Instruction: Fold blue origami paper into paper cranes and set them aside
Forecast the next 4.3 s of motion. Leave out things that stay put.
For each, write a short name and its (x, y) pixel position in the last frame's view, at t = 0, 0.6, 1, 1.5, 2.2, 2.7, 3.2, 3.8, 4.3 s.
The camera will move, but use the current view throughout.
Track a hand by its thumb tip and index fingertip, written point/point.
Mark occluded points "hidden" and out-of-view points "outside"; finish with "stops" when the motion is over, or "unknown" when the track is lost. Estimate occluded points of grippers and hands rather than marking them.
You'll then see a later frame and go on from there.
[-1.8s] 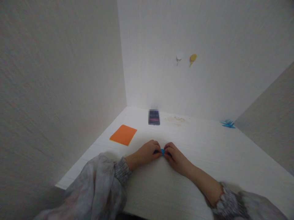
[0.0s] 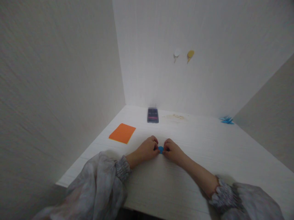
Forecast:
left hand: (159, 151)/(158, 152) (159, 151)/(158, 148) (157, 152)/(159, 145) (158, 151)/(159, 144) (157, 152)/(160, 144) (156, 152)/(160, 143) (161, 152)/(159, 141) (161, 151)/(160, 147) (159, 151)/(159, 147)

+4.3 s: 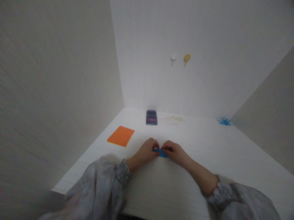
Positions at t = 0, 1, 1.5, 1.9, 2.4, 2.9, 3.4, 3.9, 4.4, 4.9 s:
left hand: (159, 153)/(159, 149) (157, 151)/(160, 153) (158, 150)/(160, 151) (158, 154)/(161, 154) (156, 155)/(162, 156) (159, 155)/(164, 156) (159, 159)/(165, 158) (160, 159)/(164, 158) (158, 154)/(161, 156) (158, 155)/(160, 156)
right hand: (164, 151)/(162, 151) (167, 155)/(162, 157) (164, 153)/(160, 152) (164, 153)/(161, 151) (165, 154)/(161, 154) (163, 156)/(161, 158) (164, 156)/(162, 159) (162, 154)/(163, 156) (162, 153)/(162, 155) (163, 151)/(163, 154)

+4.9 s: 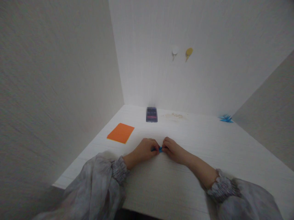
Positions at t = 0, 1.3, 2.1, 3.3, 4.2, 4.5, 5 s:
right hand: (163, 148)/(163, 151) (162, 149)/(162, 150) (162, 148)/(162, 149) (170, 148)/(166, 146) (163, 149)/(163, 147) (165, 149)/(163, 147) (166, 148)/(164, 147)

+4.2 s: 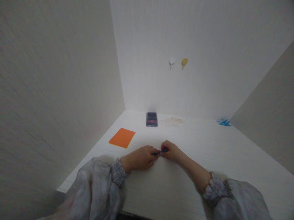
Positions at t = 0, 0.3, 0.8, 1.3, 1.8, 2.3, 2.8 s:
left hand: (155, 161)/(161, 160) (155, 161)/(161, 159) (154, 161)/(158, 162) (154, 161)/(155, 164) (157, 153)/(158, 148) (157, 155)/(158, 154) (158, 157)/(159, 154)

